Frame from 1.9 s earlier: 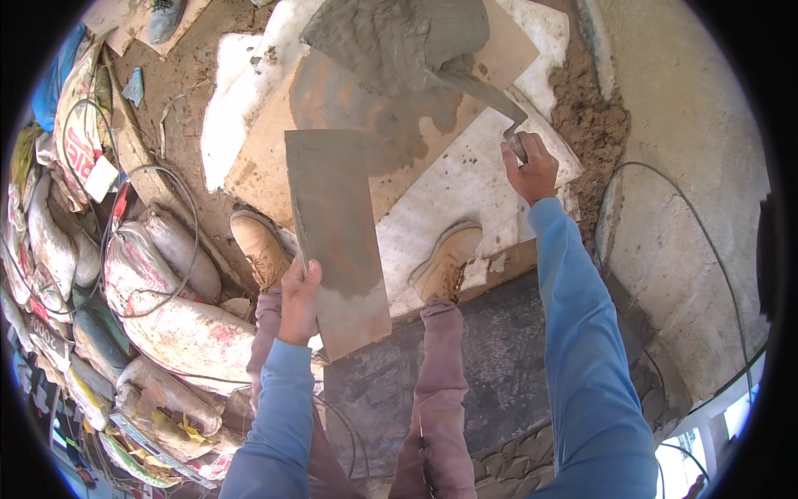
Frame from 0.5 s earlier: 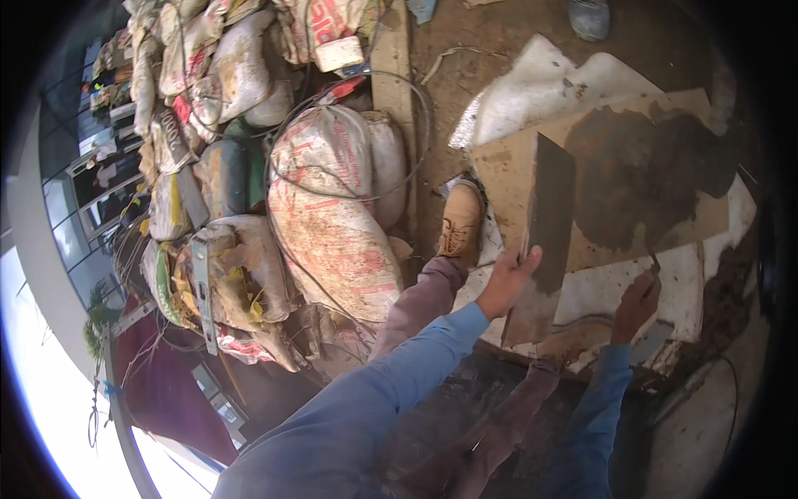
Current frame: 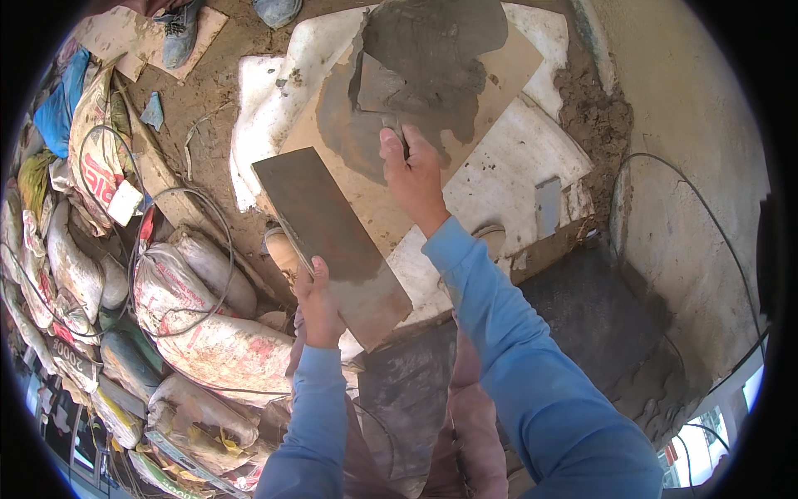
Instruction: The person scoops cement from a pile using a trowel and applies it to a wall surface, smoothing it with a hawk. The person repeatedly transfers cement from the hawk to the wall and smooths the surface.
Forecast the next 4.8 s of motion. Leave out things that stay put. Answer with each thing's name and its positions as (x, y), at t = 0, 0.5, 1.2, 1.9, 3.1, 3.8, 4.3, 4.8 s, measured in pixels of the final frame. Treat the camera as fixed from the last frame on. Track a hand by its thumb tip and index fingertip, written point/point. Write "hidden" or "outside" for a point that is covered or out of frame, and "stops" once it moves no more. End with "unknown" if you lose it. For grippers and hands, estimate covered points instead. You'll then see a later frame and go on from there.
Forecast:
rectangular tile used as a hawk: (332, 245) (340, 244) (347, 246) (345, 245) (340, 248) (344, 232) (336, 247) (353, 245)
pointed metal trowel: (384, 97) (430, 125) (408, 108) (456, 132) (422, 122) (471, 153) (452, 121) (521, 96)
left hand: (317, 257)/(325, 245) (319, 255)/(326, 243) (326, 253)/(329, 239) (326, 255)/(329, 241) (331, 256)/(339, 245) (341, 245)/(344, 231) (325, 257)/(333, 247) (335, 254)/(341, 241)
right hand: (386, 138)/(390, 147) (428, 155)/(424, 174) (417, 145)/(416, 157) (474, 154)/(450, 160) (436, 143)/(437, 159) (473, 163)/(455, 168) (453, 155)/(450, 171) (523, 135)/(530, 136)

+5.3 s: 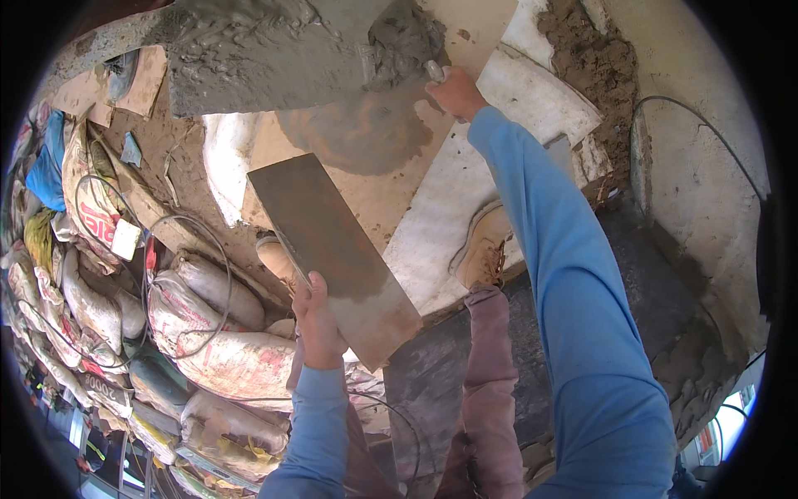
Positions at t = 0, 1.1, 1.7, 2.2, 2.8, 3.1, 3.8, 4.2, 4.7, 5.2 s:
rectangular tile used as a hawk: (334, 256) (425, 279) hidden hidden hidden hidden hidden hidden hidden hidden
pointed metal trowel: (421, 57) (607, 353) hidden hidden hidden hidden hidden hidden hidden hidden
left hand: (312, 271)/(321, 256) (390, 339)/(406, 279) unknown
right hand: (424, 87)/(439, 87) (537, 477)/(573, 413) unknown

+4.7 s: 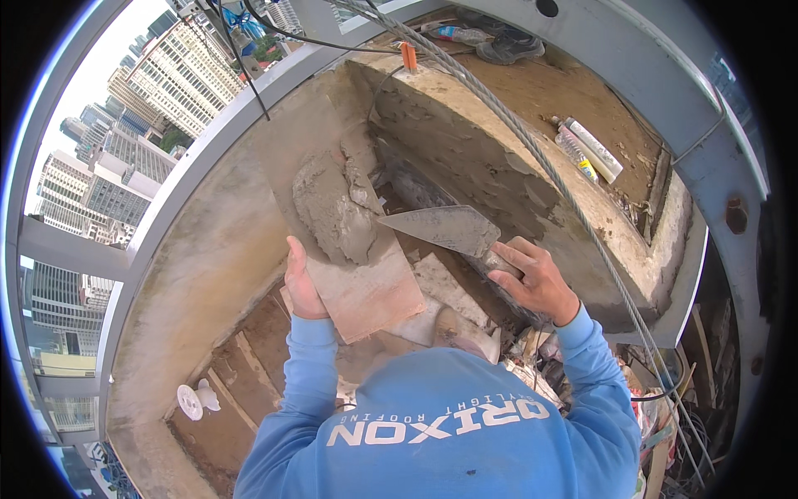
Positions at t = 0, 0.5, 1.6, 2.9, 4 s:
rectangular tile used as a hawk: (342, 225) (325, 249) (294, 330) (473, 277) (331, 344)
pointed metal trowel: (454, 232) (398, 228) (538, 287) (521, 277) (555, 253)
left hand: (290, 236)/(319, 214) (278, 287)/(291, 262) (249, 327)/(259, 308) (444, 278)/(453, 268) (296, 362)/(304, 340)
right hand: (492, 276)/(492, 244) (438, 286)/(440, 249) (536, 327)/(549, 315) (550, 313)/(551, 296) (563, 261)/(566, 266)

